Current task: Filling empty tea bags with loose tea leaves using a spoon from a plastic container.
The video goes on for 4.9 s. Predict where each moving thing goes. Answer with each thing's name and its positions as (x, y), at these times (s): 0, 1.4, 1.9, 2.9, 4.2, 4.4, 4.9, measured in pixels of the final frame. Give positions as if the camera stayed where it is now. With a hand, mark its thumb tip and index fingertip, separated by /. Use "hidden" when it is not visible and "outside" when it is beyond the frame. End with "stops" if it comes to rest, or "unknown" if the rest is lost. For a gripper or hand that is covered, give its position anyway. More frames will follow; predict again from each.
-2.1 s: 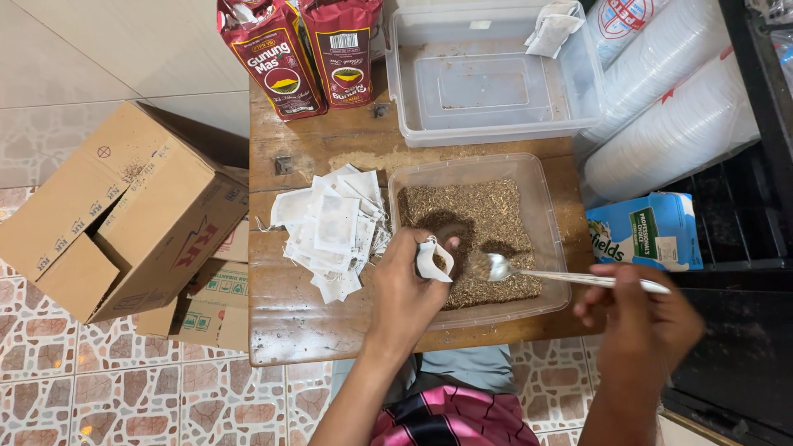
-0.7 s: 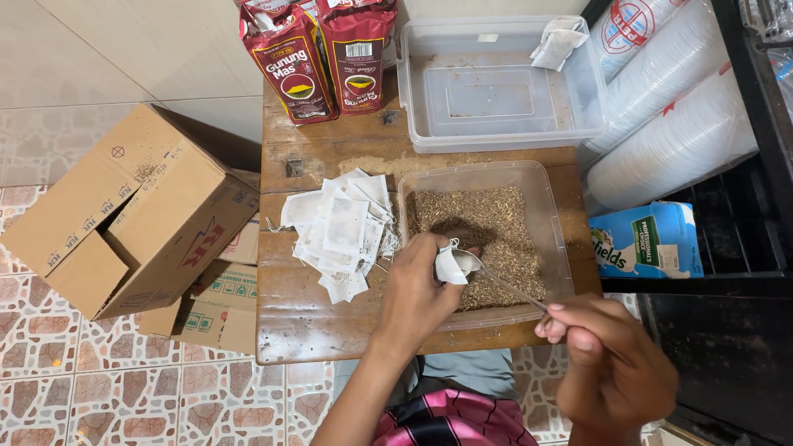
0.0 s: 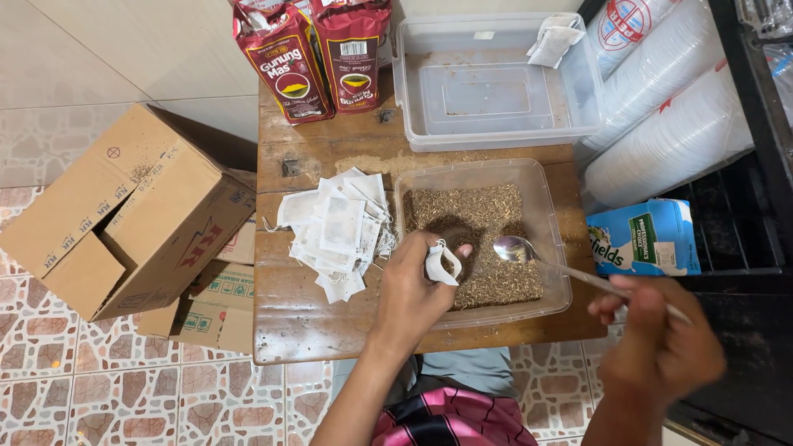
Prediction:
long metal spoon: (589, 279) (533, 291) (562, 281) (613, 286) (605, 277) (600, 285) (610, 274)
white paper tea bag: (442, 264) (450, 262) (460, 264) (470, 277) (467, 277) (467, 275) (472, 273)
left hand: (464, 255)/(445, 256) (477, 272)/(452, 254) (452, 257)/(459, 252) (479, 271)/(476, 259) (478, 270)/(475, 258) (476, 268)/(473, 256) (498, 294)/(484, 238)
right hand: (647, 286)/(615, 282) (583, 314)/(563, 296) (619, 302)/(591, 287) (665, 289)/(627, 280) (669, 264)/(622, 273) (662, 275)/(613, 277) (669, 263)/(623, 269)

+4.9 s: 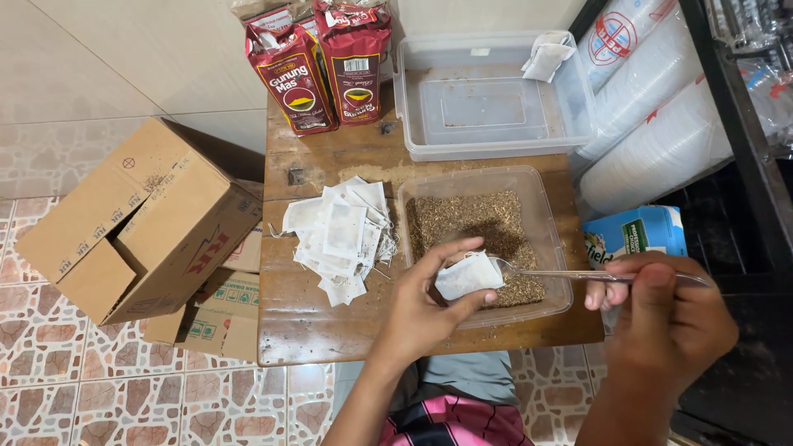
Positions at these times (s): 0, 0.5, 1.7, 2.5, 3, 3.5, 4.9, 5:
long metal spoon: (598, 275) (599, 271) (612, 283) (542, 306) (495, 306) (506, 291) (597, 266) (597, 265)
white paper tea bag: (468, 276) (469, 281) (448, 259) (424, 256) (417, 256) (419, 255) (453, 257) (455, 257)
left hand: (493, 296)/(479, 242) (485, 301)/(484, 265) (450, 273)/(450, 243) (437, 259)/(427, 233) (433, 258)/(418, 227) (433, 258)/(420, 223) (460, 275)/(459, 232) (463, 274)/(462, 233)
right hand: (651, 263)/(612, 272) (660, 253)/(623, 266) (704, 285)/(660, 295) (567, 340)/(552, 326) (502, 315)/(484, 301) (528, 298)/(512, 304) (647, 263)/(622, 260) (648, 260)/(619, 259)

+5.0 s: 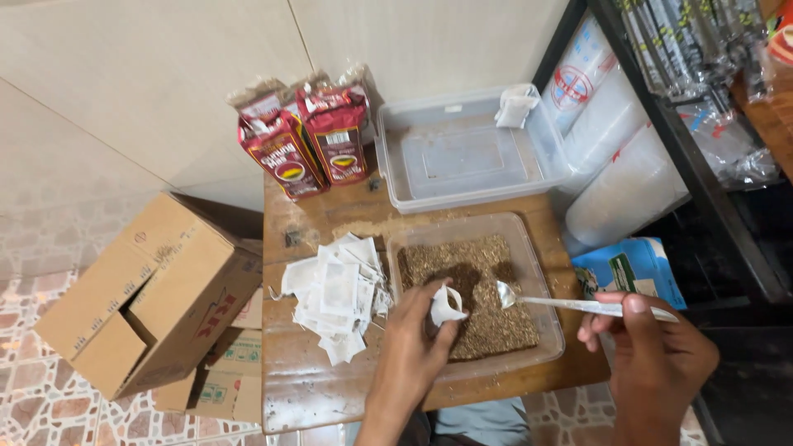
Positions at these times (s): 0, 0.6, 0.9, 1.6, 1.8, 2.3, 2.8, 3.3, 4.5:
long metal spoon: (582, 305) (553, 315) (554, 309) (563, 307) (563, 308) (594, 305) (558, 332) (533, 336) (507, 332)
white paper tea bag: (446, 306) (458, 315) (457, 316) (457, 316) (458, 316) (457, 313) (445, 311) (438, 304) (470, 315)
left hand: (456, 322)/(450, 281) (484, 337)/(464, 288) (480, 339)/(462, 288) (469, 335)/(463, 287) (472, 337)/(464, 287) (474, 334)/(463, 286) (471, 327)/(457, 289) (466, 317)/(447, 280) (457, 324)/(459, 312)
right hand: (630, 297)/(603, 297) (591, 303)/(567, 309) (600, 298)/(574, 302) (615, 288)/(592, 288) (613, 289)/(592, 291) (657, 292)/(632, 298) (586, 327)/(575, 326) (576, 336)/(577, 346) (500, 313)/(492, 310)

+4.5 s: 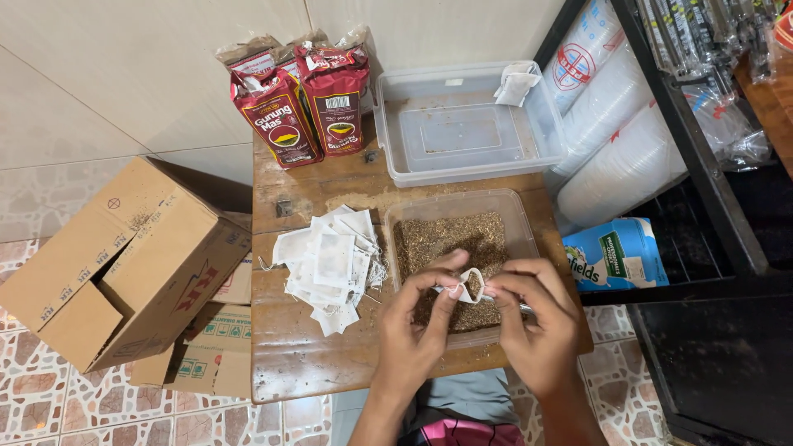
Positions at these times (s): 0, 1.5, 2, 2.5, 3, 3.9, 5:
white paper tea bag: (468, 286) (474, 287) (472, 290) (498, 249) (489, 267) (518, 255) (495, 265)
left hand: (456, 294)/(460, 282) (460, 289)/(465, 287) (463, 287)/(463, 272) (396, 283)/(402, 262) (408, 278)/(414, 262) (420, 278)/(423, 258) (412, 272)/(401, 245)
right hand: (497, 285)/(490, 282) (483, 304)/(493, 259) (488, 290)/(484, 290) (515, 261)/(513, 256) (510, 268)/(513, 226) (534, 262)/(532, 257) (519, 265)/(519, 257)

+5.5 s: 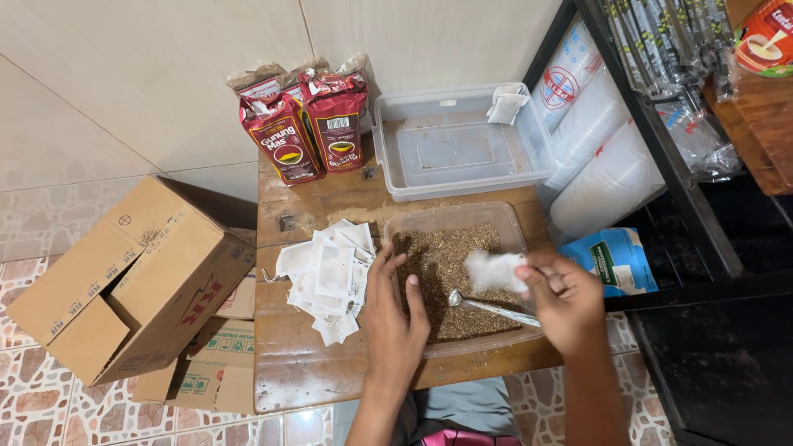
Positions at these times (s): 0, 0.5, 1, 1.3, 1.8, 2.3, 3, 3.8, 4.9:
long metal spoon: (497, 310) (497, 310) (497, 310) (497, 310) hidden hidden (499, 310) (571, 298) (561, 293)
white paper tea bag: (497, 271) (485, 281) (479, 299) (465, 295) (452, 304) (456, 302) (391, 274) (445, 287) (460, 298)
left hand: (410, 279)/(397, 250) (452, 296)/(442, 263) (485, 309)/(481, 271) (467, 302)/(470, 270) (469, 313)/(461, 269) (468, 317)/(460, 270) (413, 281)/(386, 247) (461, 298)/(445, 258) (480, 313)/(464, 263)
right hand: (521, 275)/(521, 265) (507, 289)/(502, 283) (489, 303)/(491, 293) (479, 324)/(494, 305) (472, 317)/(457, 312) (471, 314)/(467, 304) (540, 322)/(546, 326) (659, 296)/(668, 293) (666, 299)/(674, 300)

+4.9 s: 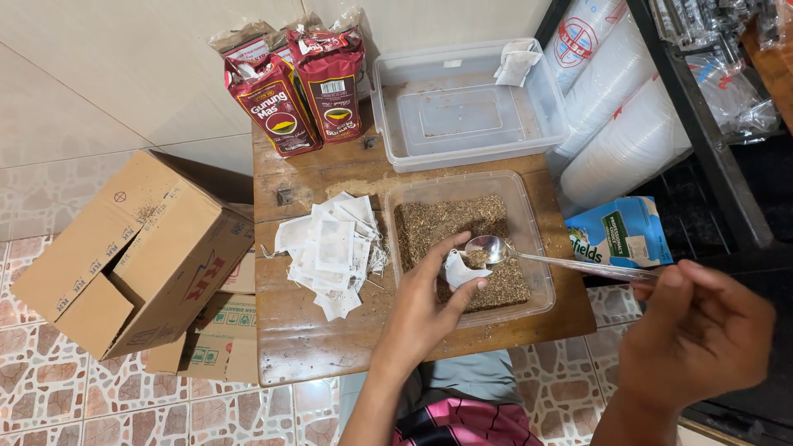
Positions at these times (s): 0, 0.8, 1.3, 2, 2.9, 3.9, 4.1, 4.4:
long metal spoon: (572, 264) (554, 281) (517, 285) (517, 285) hidden hidden hidden hidden
white paper tea bag: (463, 270) (444, 266) (453, 268) (464, 279) (472, 280) (473, 286) (466, 285) (478, 284)
left hand: (485, 285)/(469, 233) (463, 274)/(464, 246) (473, 278)/(470, 243) (484, 295)/(480, 256) (466, 283)/(466, 271) (468, 278)/(469, 277) (468, 282)/(468, 276) (456, 275)/(461, 261)
right hand: (682, 268)/(690, 269) (603, 269)/(610, 254) (573, 289)/(574, 263) (502, 295)/(503, 267) (499, 283)/(490, 279) (485, 279)/(479, 274) (483, 283)/(483, 281) (495, 292)/(493, 288)

